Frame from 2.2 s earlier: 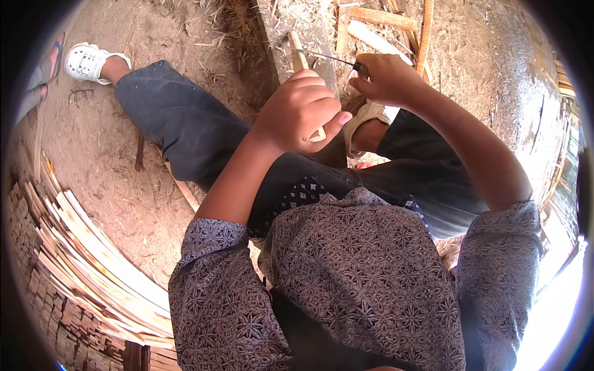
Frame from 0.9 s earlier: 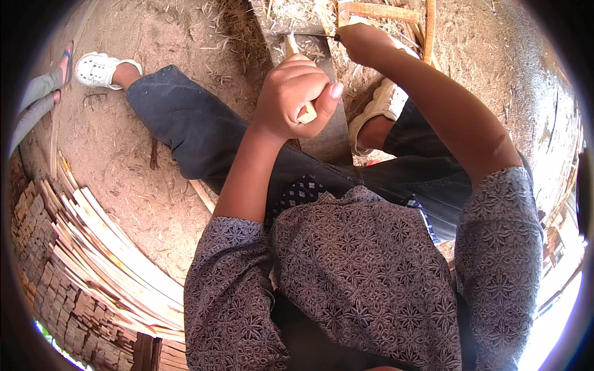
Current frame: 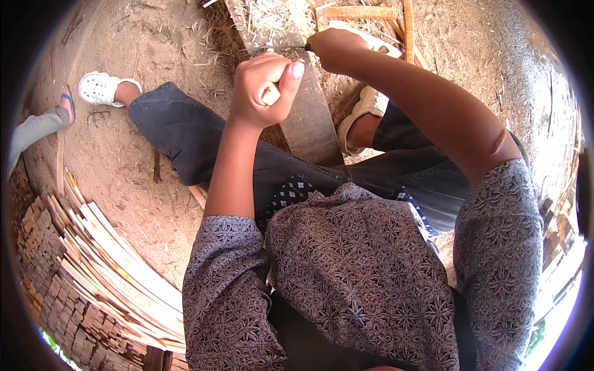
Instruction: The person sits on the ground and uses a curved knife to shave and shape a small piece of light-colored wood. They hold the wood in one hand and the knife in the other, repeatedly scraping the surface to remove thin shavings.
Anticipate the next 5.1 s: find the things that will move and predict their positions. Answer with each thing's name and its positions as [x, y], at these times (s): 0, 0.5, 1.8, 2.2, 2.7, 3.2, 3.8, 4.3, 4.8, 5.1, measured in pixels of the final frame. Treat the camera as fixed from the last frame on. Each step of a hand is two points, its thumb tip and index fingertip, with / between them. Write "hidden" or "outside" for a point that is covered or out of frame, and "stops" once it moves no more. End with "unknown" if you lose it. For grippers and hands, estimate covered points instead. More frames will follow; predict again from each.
light-colored wooden stick: [270, 85] [275, 86] [278, 78] [289, 81] [287, 84] [286, 82] [282, 77] [278, 79] [276, 80] [274, 84]
curved knife: [295, 47] [287, 39] [284, 41] [305, 49] [314, 55] [309, 43] [299, 40] [307, 51] [295, 35] [315, 50]
left hand: [299, 61]/[280, 82] [307, 66]/[285, 84] [317, 75]/[294, 92] [327, 85]/[303, 94] [326, 93]/[298, 97] [326, 90]/[299, 98] [327, 88]/[302, 94] [327, 107]/[303, 108] [318, 102]/[298, 108] [315, 108]/[295, 110]
right hand: [327, 53]/[320, 50] [315, 48]/[310, 47] [316, 49]/[310, 47] [337, 55]/[331, 54] [340, 62]/[335, 59] [339, 52]/[334, 49] [330, 47]/[324, 44] [324, 68]/[338, 58] [323, 45]/[325, 44] [342, 54]/[340, 50]

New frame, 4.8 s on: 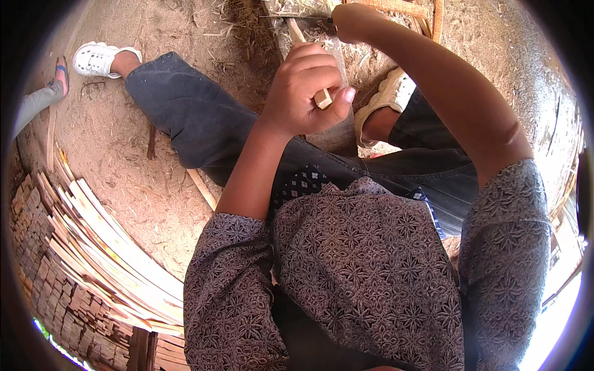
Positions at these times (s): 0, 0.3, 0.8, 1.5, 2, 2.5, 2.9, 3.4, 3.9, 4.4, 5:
light-colored wooden stick: [308, 61] [305, 64] [301, 63] [296, 62] [296, 58] [298, 58] [297, 59] [307, 60] [310, 63] [303, 57] [314, 64]
curved knife: [317, 17] [339, 35] [327, 29] [326, 26] [328, 26] [324, 31] [330, 38] [333, 33] [326, 33] [319, 29] [329, 35]
left hand: [352, 92]/[328, 95] [347, 97]/[324, 97] [342, 91]/[320, 94] [335, 84]/[315, 89] [332, 78]/[315, 84] [338, 82]/[318, 86] [336, 81]/[315, 87] [346, 94]/[325, 94] [348, 101]/[327, 99] [340, 97]/[320, 94] [349, 105]/[330, 98]
right hand: [347, 32]/[348, 30] [368, 44]/[366, 40] [359, 37]/[359, 37] [359, 36]/[357, 34] [357, 35]/[358, 32] [355, 40]/[355, 38] [364, 48]/[361, 45] [365, 46]/[364, 42] [362, 45]/[361, 43] [355, 39]/[355, 38] [363, 45]/[360, 41]

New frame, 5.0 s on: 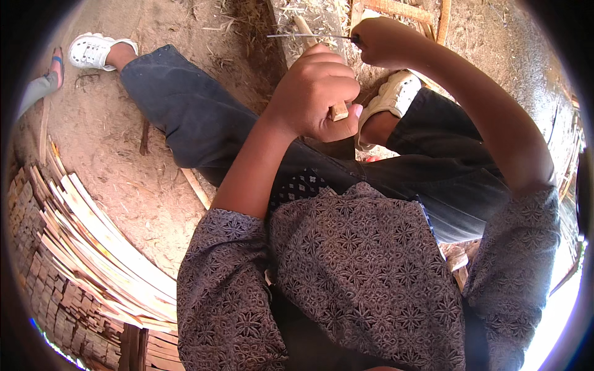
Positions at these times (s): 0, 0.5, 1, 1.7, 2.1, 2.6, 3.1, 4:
light-colored wooden stick: [320, 67] [317, 66] [326, 67] [322, 66] [293, 61] [292, 61] [290, 49] [313, 41]
curved knife: [334, 36] [331, 32] [329, 23] [340, 38] [331, 33] [327, 31] [330, 22] [326, 47]
left hand: [354, 111]/[334, 103] [351, 110]/[329, 102] [357, 115]/[342, 104] [354, 112]/[340, 97] [324, 90]/[310, 88] [322, 83]/[307, 87] [285, 86]/[289, 89] [299, 68]/[284, 103]
right hand: [368, 49]/[365, 44] [367, 43]/[363, 42] [364, 33]/[359, 31] [371, 49]/[371, 46] [362, 51]/[365, 47] [362, 50]/[363, 47] [344, 39]/[350, 23] [339, 70]/[338, 67]

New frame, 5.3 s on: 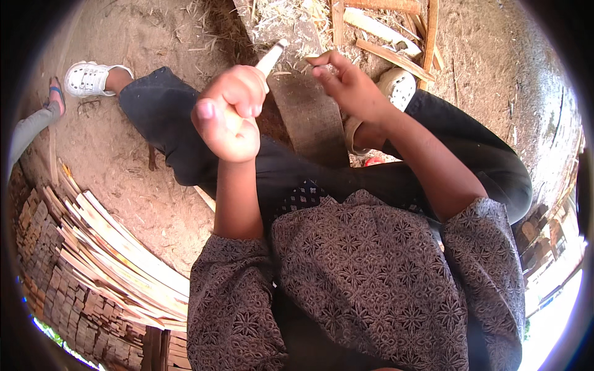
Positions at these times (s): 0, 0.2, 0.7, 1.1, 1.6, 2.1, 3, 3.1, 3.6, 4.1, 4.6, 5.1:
light-colored wooden stick: [262, 70] [244, 70] [242, 66] [251, 62] [262, 68] [268, 65] [265, 62] [257, 68] [252, 70] [274, 61] stops
curved knife: [301, 57] [270, 58] [283, 56] [304, 51] [301, 65] [292, 52] [299, 43] [300, 54] [297, 54] [297, 39] stops
left hand: [196, 108]/[242, 114] [146, 140]/[217, 101] [147, 137]/[216, 104] [168, 110]/[222, 92] [229, 100]/[253, 112] [231, 82]/[256, 100] [244, 87]/[261, 108] [237, 92]/[256, 111] [234, 92]/[256, 110] [294, 79]/[296, 93] [300, 90]/[300, 102] [287, 91]/[293, 103]
right hand: [312, 76]/[310, 71] [302, 73]/[300, 68] [303, 72]/[301, 68] [317, 64]/[317, 59] [329, 92]/[321, 78] [310, 71]/[304, 55] [317, 60]/[314, 51] [316, 70]/[311, 59] [315, 71]/[309, 63] [313, 56]/[311, 46] stops

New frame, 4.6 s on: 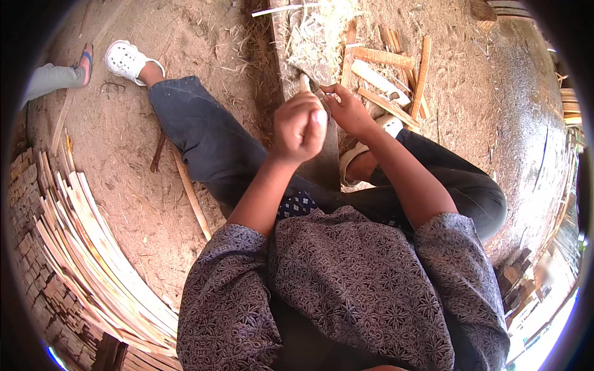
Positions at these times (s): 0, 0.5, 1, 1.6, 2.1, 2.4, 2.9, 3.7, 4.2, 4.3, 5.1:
light-colored wooden stick: [304, 88] [303, 87] [291, 91] [295, 90] [295, 86] [293, 86] [282, 88] [278, 86] [281, 88] [292, 85] [275, 86]
curved knife: [315, 82] [313, 82] [304, 82] [310, 87] [310, 80] [311, 80] [313, 85] [297, 79] [278, 76] [315, 83] [302, 82]
left hand: [319, 107]/[314, 120] [310, 106]/[309, 119] [274, 95]/[283, 116] [285, 102]/[290, 120] [280, 101]/[288, 119] [265, 100]/[281, 115] [239, 100]/[266, 107] [248, 92]/[257, 94] [266, 93]/[266, 95] [270, 91]/[272, 93] [259, 82]/[259, 78]
right hand: [325, 97]/[323, 90] [324, 97]/[324, 91] [316, 95]/[316, 89] [321, 100]/[319, 95] [322, 97]/[322, 93] [320, 98]/[319, 94] [319, 101]/[317, 94] [308, 96]/[305, 89] [306, 99]/[306, 93] [313, 97]/[314, 90] [305, 93]/[302, 87]

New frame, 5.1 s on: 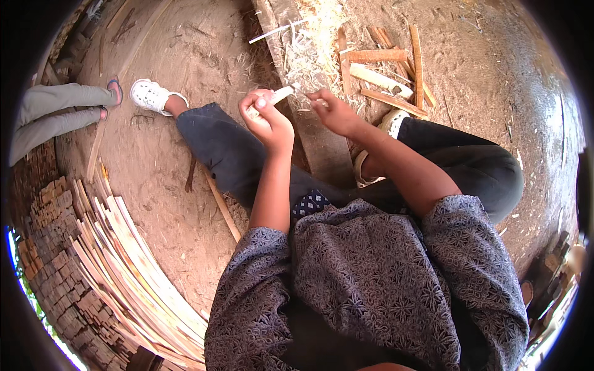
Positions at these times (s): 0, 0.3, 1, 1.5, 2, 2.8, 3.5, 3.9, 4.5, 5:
light-colored wooden stick: [273, 98] [273, 98] [273, 97] [270, 96] [271, 95] [269, 97] [266, 95] [259, 100] [305, 83] [304, 90]
curved knife: [303, 93] [306, 92] [278, 92] [277, 90] [287, 88] [306, 91] [277, 86] [312, 69] [348, 52] [340, 56]
left hand: [258, 97]/[259, 94] [256, 96]/[256, 93] [260, 96]/[259, 91] [256, 91]/[253, 88] [260, 94]/[256, 91] [255, 95]/[251, 96] [251, 92]/[245, 92] [205, 117]/[212, 104] [149, 109]/[123, 110] [162, 80]/[135, 71]
right hand: [307, 102]/[305, 98] [305, 101]/[303, 95] [298, 103]/[297, 98] [304, 103]/[304, 96] [304, 103]/[304, 96] [305, 101]/[304, 95] [297, 103]/[296, 94] [315, 83]/[318, 92] [332, 71]/[338, 81] [327, 76]/[333, 83]

